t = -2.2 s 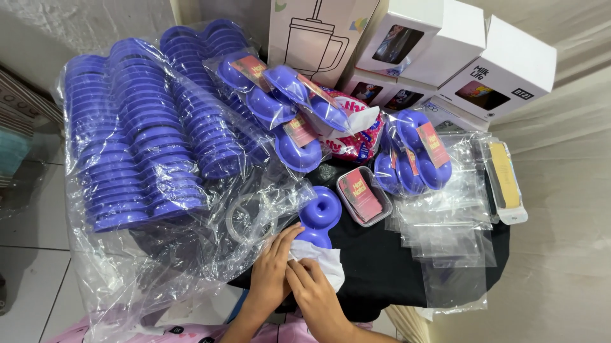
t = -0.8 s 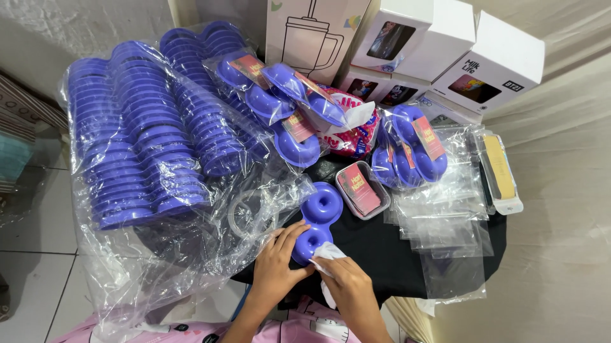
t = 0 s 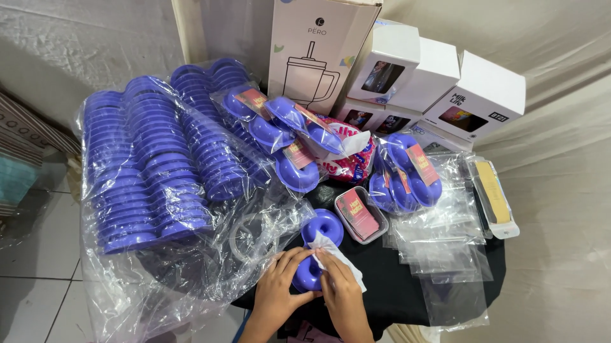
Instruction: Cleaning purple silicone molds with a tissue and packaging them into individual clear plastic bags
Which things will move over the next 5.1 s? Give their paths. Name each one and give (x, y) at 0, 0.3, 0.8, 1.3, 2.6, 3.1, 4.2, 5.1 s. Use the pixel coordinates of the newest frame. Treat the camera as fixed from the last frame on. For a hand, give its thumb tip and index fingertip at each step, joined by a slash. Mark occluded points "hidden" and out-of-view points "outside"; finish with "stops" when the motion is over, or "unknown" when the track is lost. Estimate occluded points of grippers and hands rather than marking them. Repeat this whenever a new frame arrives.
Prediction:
crumpled white tissue: (336, 257) (336, 267) (336, 250) (336, 268) (335, 229) (330, 236) (331, 218) (340, 219)
left hand: (323, 290)/(313, 251) (323, 290)/(314, 252) (321, 293)/(299, 247) (318, 288)/(309, 247) (318, 293)/(300, 250) (320, 293)/(301, 251) stops
right hand: (320, 274)/(316, 251) (331, 286)/(329, 268) (314, 261)/(305, 250) (323, 290)/(319, 270) (324, 247)/(318, 231) (322, 255)/(316, 238) (319, 234)/(313, 219) (330, 242)/(326, 214)

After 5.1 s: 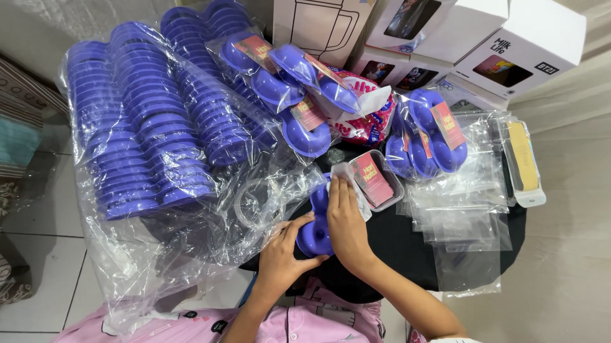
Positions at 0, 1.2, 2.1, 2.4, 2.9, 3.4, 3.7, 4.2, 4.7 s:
crumpled white tissue: (349, 185) (339, 224) (342, 225) (338, 220) (342, 224) (338, 216) (338, 218) (343, 222) (346, 246)
left hand: (327, 259)/(312, 218) (325, 258)/(310, 219) (325, 258)/(308, 219) (322, 260)/(309, 219) (321, 260)/(308, 220) (321, 261)/(308, 219) (322, 263)/(300, 209) (320, 260)/(304, 211) (324, 261)/(309, 217)
right hand: (338, 208)/(335, 179) (339, 241)/(331, 222) (345, 247)/(336, 228) (332, 235)/(324, 220) (341, 242)/(332, 226) (337, 237)/(328, 220) (313, 228)/(307, 212) (308, 240)/(298, 229) (344, 253)/(336, 245)

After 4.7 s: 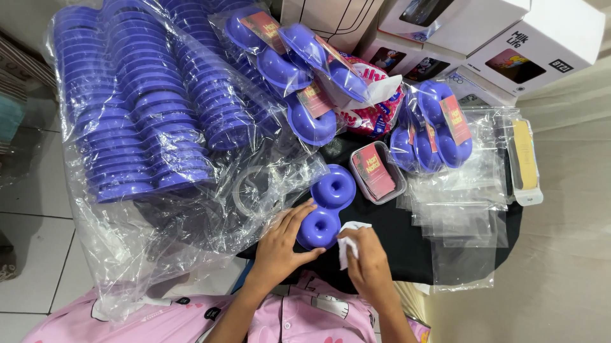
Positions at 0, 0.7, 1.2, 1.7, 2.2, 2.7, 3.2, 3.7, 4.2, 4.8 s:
purple double-donut silicone mold: (326, 208) (329, 216) (328, 221) (325, 225) (329, 233) (329, 241) (328, 247) stops
crumpled white tissue: (350, 238) (371, 232) (358, 233) (417, 216) (412, 227) (369, 224) (379, 233) (358, 225) (364, 229) (380, 228)
left hand: (326, 252)/(313, 207) (322, 260)/(317, 214) (314, 263)/(327, 234) (320, 272)/(321, 239) (313, 268)/(322, 245) (323, 276)/(327, 255) (326, 276)/(331, 261) (325, 274)/(330, 259) (325, 273)/(329, 259) (325, 274)/(327, 263)
right hand: (348, 244)/(341, 236) (371, 225)/(379, 212) (371, 233)/(369, 228) (447, 218)/(452, 215) (449, 220)/(448, 212) (373, 219)/(362, 208) (331, 227)/(327, 207) (347, 230)/(350, 209) (350, 225)/(357, 222) (371, 220)/(370, 221)

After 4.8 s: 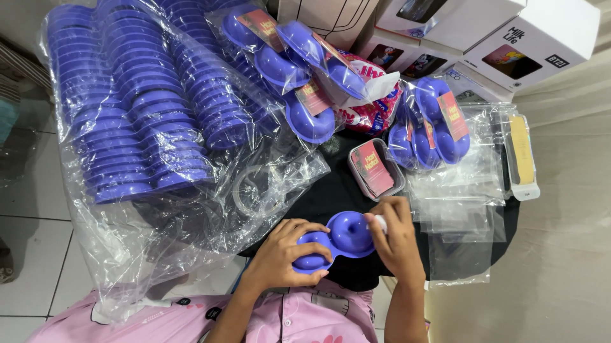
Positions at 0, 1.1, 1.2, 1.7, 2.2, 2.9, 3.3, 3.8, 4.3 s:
purple double-donut silicone mold: (331, 243) (331, 243) (331, 242) (330, 241) (330, 239) (327, 238) (327, 235) (326, 234) (317, 217)
crumpled white tissue: (379, 224) (352, 230) (367, 218) (363, 223) (352, 212) (357, 229) (365, 212) (337, 219) (376, 203)
left hand: (325, 271)/(327, 260) (327, 270)/(327, 260) (326, 269)/(327, 258) (325, 268)/(326, 258) (326, 265)/(327, 254) (327, 263)/(328, 254) (325, 263)/(328, 251) (323, 259)/(325, 246) (318, 254)/(304, 209)
right hand: (370, 216)/(369, 217) (351, 224)/(349, 220) (365, 220)/(367, 214) (369, 237)/(359, 218) (344, 239)/(349, 219) (342, 240)/(353, 236) (363, 227)/(361, 222) (338, 246)/(331, 237) (375, 210)/(382, 200)

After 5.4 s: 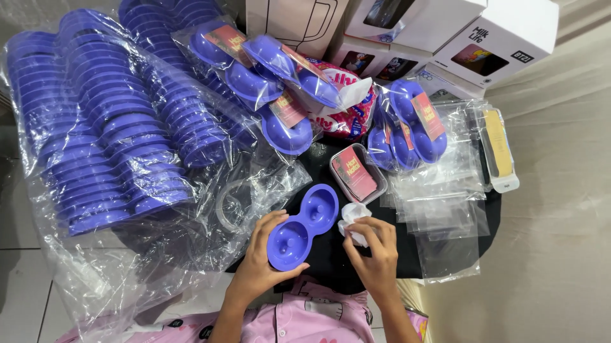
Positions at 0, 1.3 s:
crumpled white tissue: (355, 222) (378, 231)
right hand: (348, 234)/(348, 229) (499, 207)/(502, 210)

